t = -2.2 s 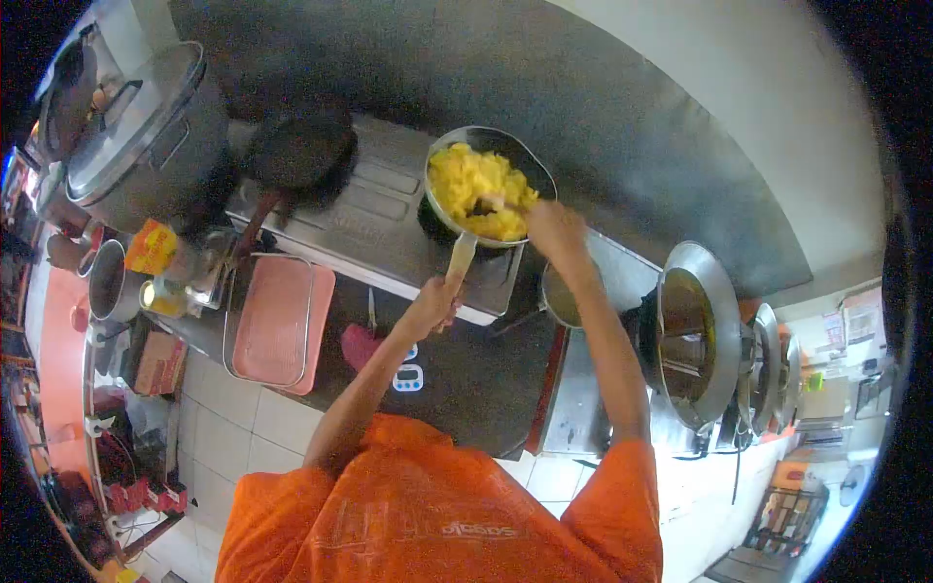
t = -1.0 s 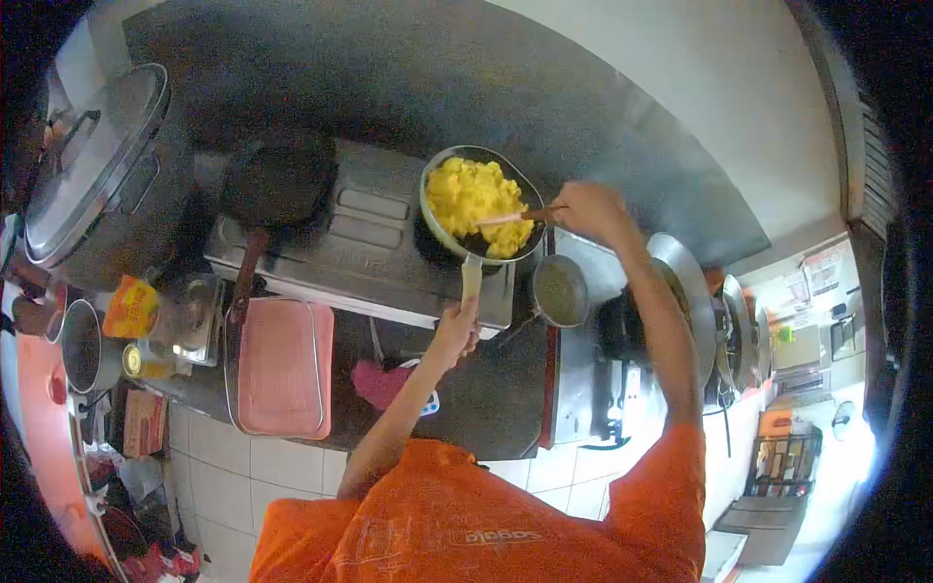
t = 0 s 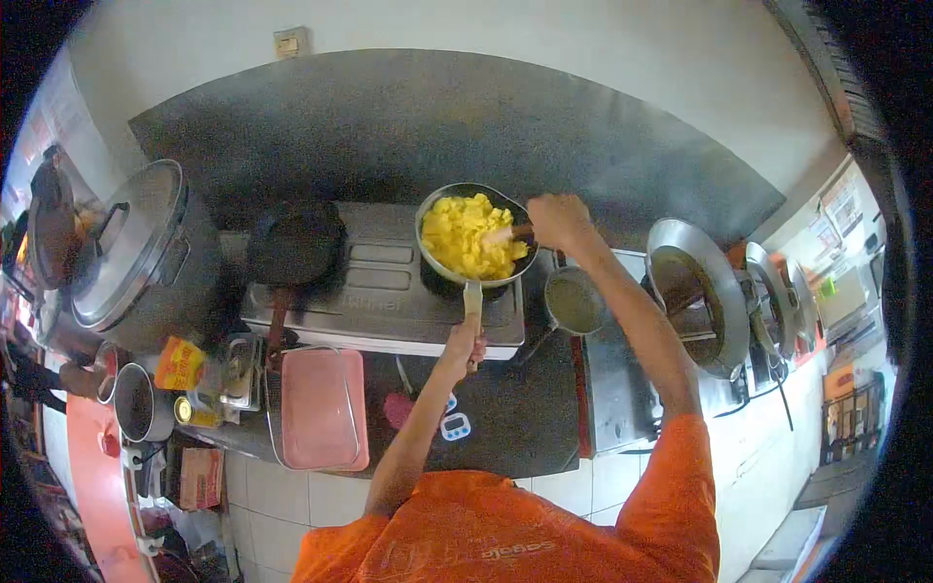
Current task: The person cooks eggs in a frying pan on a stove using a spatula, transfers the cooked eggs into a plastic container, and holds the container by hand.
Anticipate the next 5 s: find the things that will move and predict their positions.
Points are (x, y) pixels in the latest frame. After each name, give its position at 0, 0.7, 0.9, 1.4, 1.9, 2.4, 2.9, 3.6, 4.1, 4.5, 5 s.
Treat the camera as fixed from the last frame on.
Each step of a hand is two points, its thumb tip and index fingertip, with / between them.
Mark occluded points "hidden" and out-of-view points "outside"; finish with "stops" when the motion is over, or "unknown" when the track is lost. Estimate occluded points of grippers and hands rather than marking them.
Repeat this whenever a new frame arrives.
round frying pan with light wooden handle: (475, 235) (474, 233) (477, 235) (480, 237) (475, 249) (465, 261) (461, 265) (462, 282) (458, 292) (435, 330) (393, 393)
pink spatula with wooden handle: (518, 232) (508, 232) (509, 242) (504, 224) (501, 271) (493, 286) (489, 291) (504, 305) (505, 313) (497, 348) (457, 428)
pink plastic container with metal-rimmed insert: (321, 408) (321, 408) (321, 408) (321, 408) (321, 408) (321, 408) (321, 408) (325, 414) (346, 416) stops
left hand: (474, 313)/(478, 336) (473, 313)/(479, 336) (474, 315)/(479, 336) (479, 317)/(479, 335) (490, 321)/(498, 340) (462, 338)/(466, 341) (339, 482)/(339, 490) (327, 466)/(323, 467) (335, 464)/(322, 460) (315, 469)/(303, 460) (290, 454)/(282, 443)
right hand: (530, 228)/(538, 222) (529, 244)/(531, 246) (532, 248)/(536, 248) (516, 227)/(519, 226) (508, 295)/(506, 293) (495, 320)/(489, 319) (478, 322)/(474, 325) (495, 349)/(503, 355) (502, 372)/(509, 376) (510, 414)/(511, 417) (458, 506)/(458, 501)

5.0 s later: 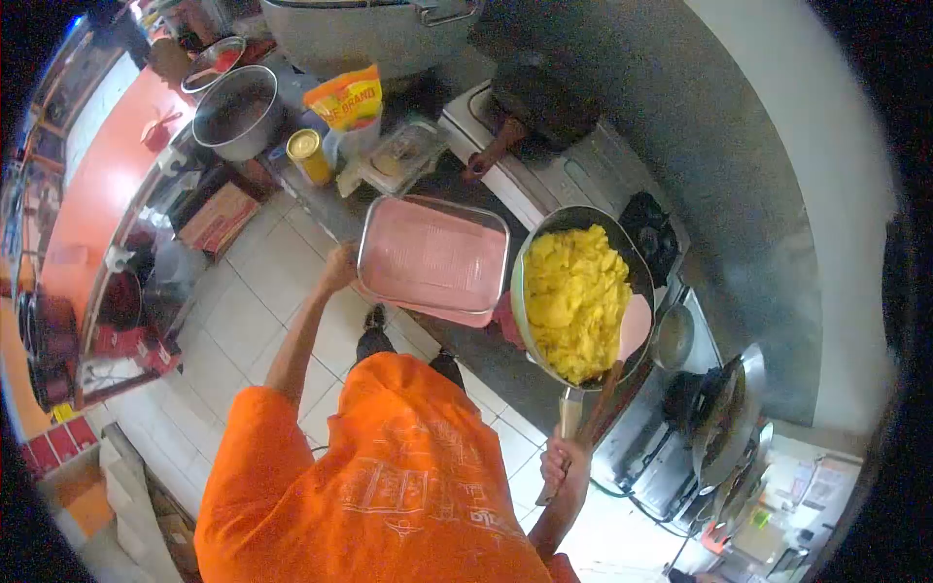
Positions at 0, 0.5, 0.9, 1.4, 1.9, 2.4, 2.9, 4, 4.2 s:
round frying pan with light wooden handle: (582, 297) (520, 331) (451, 308) (413, 298) (458, 318) (525, 306) (560, 289) stops
pink spatula with wooden handle: (615, 370) (549, 418) (491, 376) (444, 358) (485, 332) (528, 285) (522, 288) (533, 300) (532, 297)
pink plastic container with metal-rimmed insert: (433, 259) (453, 268) (459, 258) stops
left hand: (364, 261)/(365, 245) (389, 265)/(395, 244) (349, 332)/(353, 321) (412, 471)/(429, 462) (421, 433)/(413, 429) (404, 364)/(413, 382) (464, 345)/(478, 370) (457, 391)/(481, 402) (474, 387)/(492, 396)
right hand: (558, 438)/(558, 432) (485, 484)/(488, 477) (446, 438)/(446, 442) (420, 400)/(414, 406) (511, 390)/(501, 397) (568, 323)/(560, 306) (562, 314)/(553, 295) (576, 317)/(565, 305) (574, 314)/(563, 304)

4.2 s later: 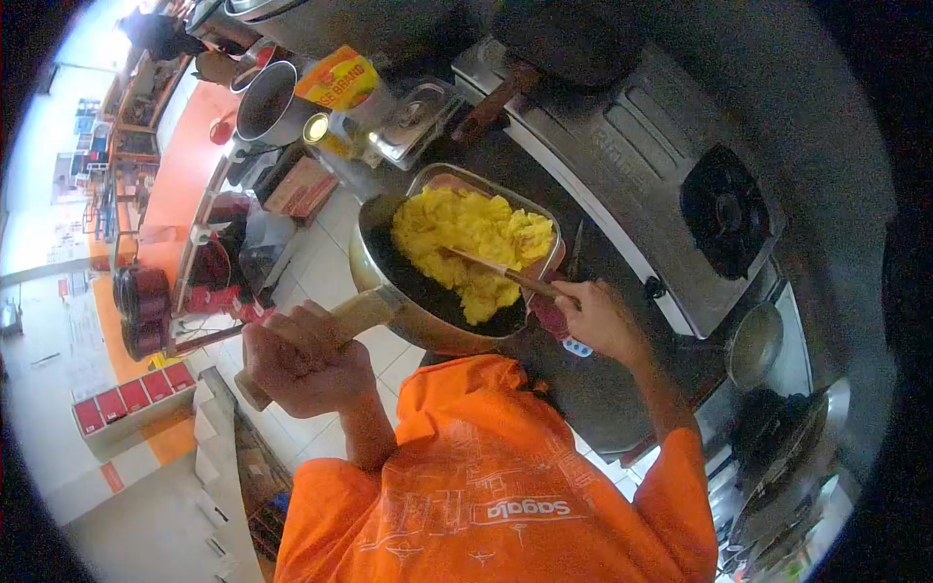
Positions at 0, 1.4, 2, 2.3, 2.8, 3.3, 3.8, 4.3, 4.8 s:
round frying pan with light wooden handle: (440, 273) (439, 282) (415, 296) (408, 298) (397, 305) (389, 312) (374, 321) (349, 329) (332, 335)
pink spatula with wooden handle: (513, 275) (530, 285) (519, 277) (531, 266) (506, 257) (501, 269) (479, 281) (460, 304) (498, 250)
left hand: (243, 344)/(282, 360) (259, 379)/(290, 394) (241, 377)/(279, 392) (234, 372)/(274, 391) (229, 391)/(276, 410) (231, 372)/(269, 393) (226, 377)/(261, 393) (211, 386)/(244, 405) (199, 391)/(233, 410)
right hand: (563, 302)/(559, 288) (584, 313)/(583, 304) (574, 304)/(577, 296) (582, 301)/(585, 291) (553, 289)/(554, 287) (557, 301)/(557, 293) (536, 309)/(537, 299) (518, 318)/(520, 309) (534, 280)/(537, 272)

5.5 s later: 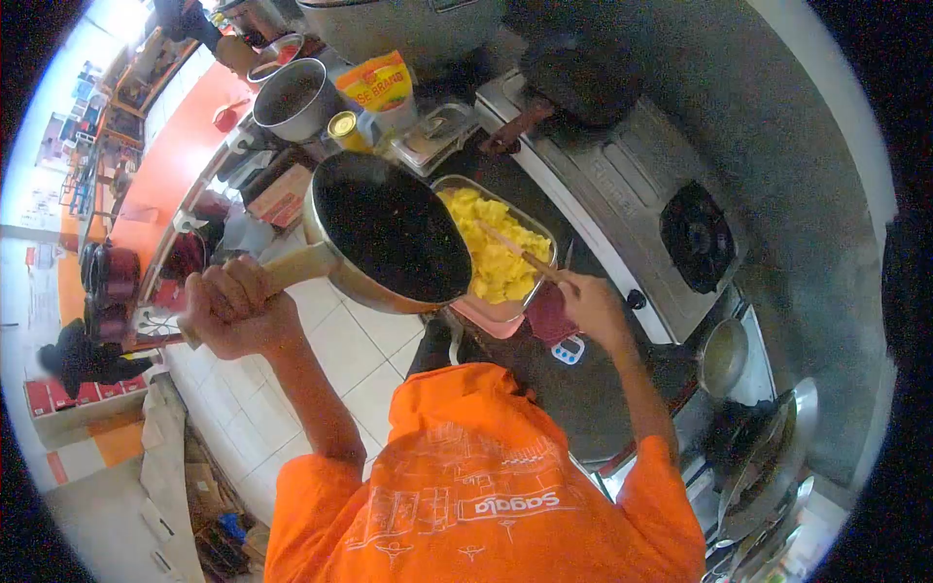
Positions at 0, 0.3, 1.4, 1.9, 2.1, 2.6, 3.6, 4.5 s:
round frying pan with light wooden handle: (388, 233) (384, 233) (352, 223) (374, 199) (383, 200) (356, 230) (359, 247) (350, 246)
pink spatula with wooden handle: (525, 255) (534, 253) (530, 282) (482, 301) (485, 298) (471, 304) (447, 306) (518, 295)
left hand: (188, 287)/(219, 315) (187, 277)/(214, 306) (207, 204)/(230, 225) (294, 135)/(260, 122) (305, 132)/(270, 123) (247, 157)/(274, 155) (264, 169)/(290, 167) (270, 150)/(293, 168)
right hand: (566, 279)/(564, 272) (571, 278)/(570, 269) (555, 309)/(558, 304) (524, 323)/(524, 315) (519, 330)/(519, 323) (504, 324)/(508, 320) (476, 326)/(480, 317) (550, 322)/(551, 317)

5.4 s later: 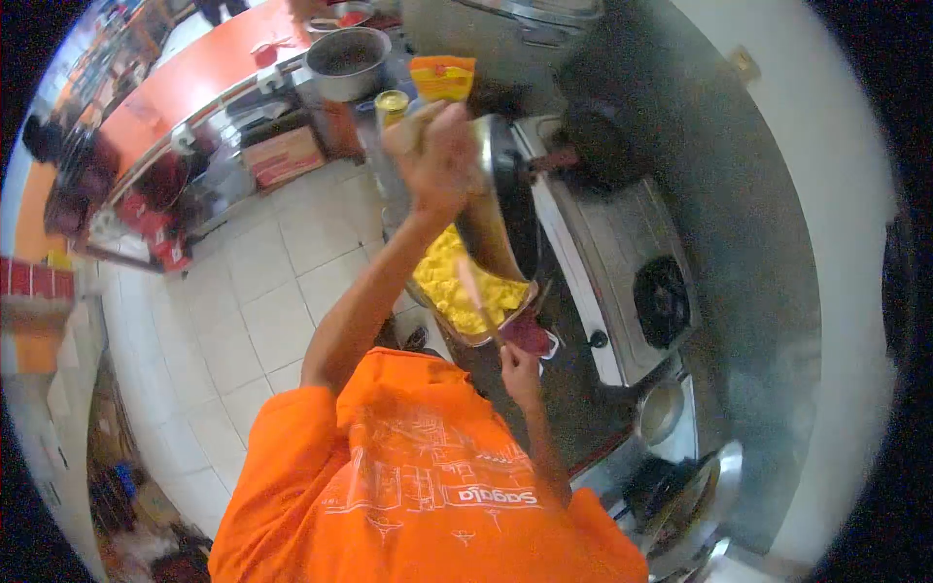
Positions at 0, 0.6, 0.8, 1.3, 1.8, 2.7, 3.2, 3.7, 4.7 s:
round frying pan with light wooden handle: (499, 200) (586, 207) (599, 226) (702, 279) (735, 280) (710, 291) (686, 283) (688, 288) (705, 298)
pink spatula with wooden handle: (484, 312) (501, 361) (507, 366) (545, 415) (550, 473) (566, 461) (581, 435) (592, 429) (646, 315)
left hand: (461, 126)/(457, 117) (382, 176)/(382, 214) (336, 194)/(358, 224) (493, 173)/(509, 186) (734, 189)/(729, 202) (635, 266)/(637, 261) (627, 295)/(628, 290) (612, 299)/(616, 296) (598, 348)/(624, 310)
right hand: (506, 350)/(509, 343) (517, 395)/(515, 393) (517, 408)/(513, 402) (547, 450)/(531, 452) (541, 497)/(527, 492) (554, 480)/(539, 477) (561, 455)/(548, 450) (569, 445)/(561, 440) (621, 320)/(652, 324)

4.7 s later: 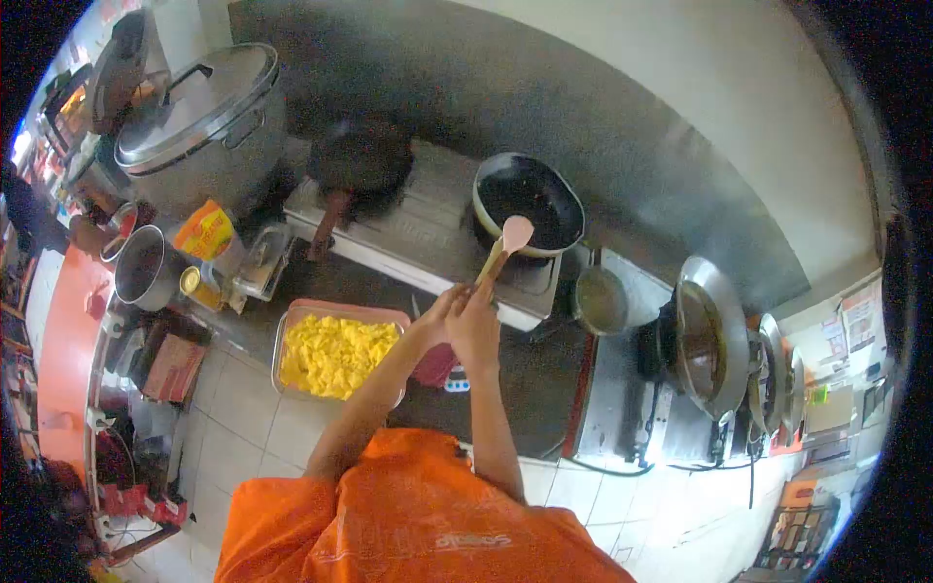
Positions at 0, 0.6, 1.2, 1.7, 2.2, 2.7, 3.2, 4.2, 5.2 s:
pink plastic container with metal-rimmed insert: (340, 354) (340, 354) (340, 354) (342, 355) (343, 356) (343, 352) (339, 356) (355, 347) (256, 402)
maroon cloth: (434, 366) (434, 366) (434, 366) (434, 366) (427, 355) (474, 364) (465, 370) (465, 370) hidden
left hand: (476, 329)/(466, 284) (476, 282)/(497, 282) (353, 379)/(372, 384) (261, 352)/(264, 351) (265, 348)/(278, 353) (275, 356)/(277, 354) (273, 352)/(270, 355) (288, 330)/(293, 334) (186, 400)/(204, 404)
right hand: (464, 299)/(495, 274) (471, 289)/(497, 279) (438, 407)/(445, 422) (408, 380)/(416, 375) (430, 362)/(432, 349) (446, 356)/(454, 348) (402, 375)/(411, 375) (421, 335)/(428, 324) (250, 365)/(251, 358)

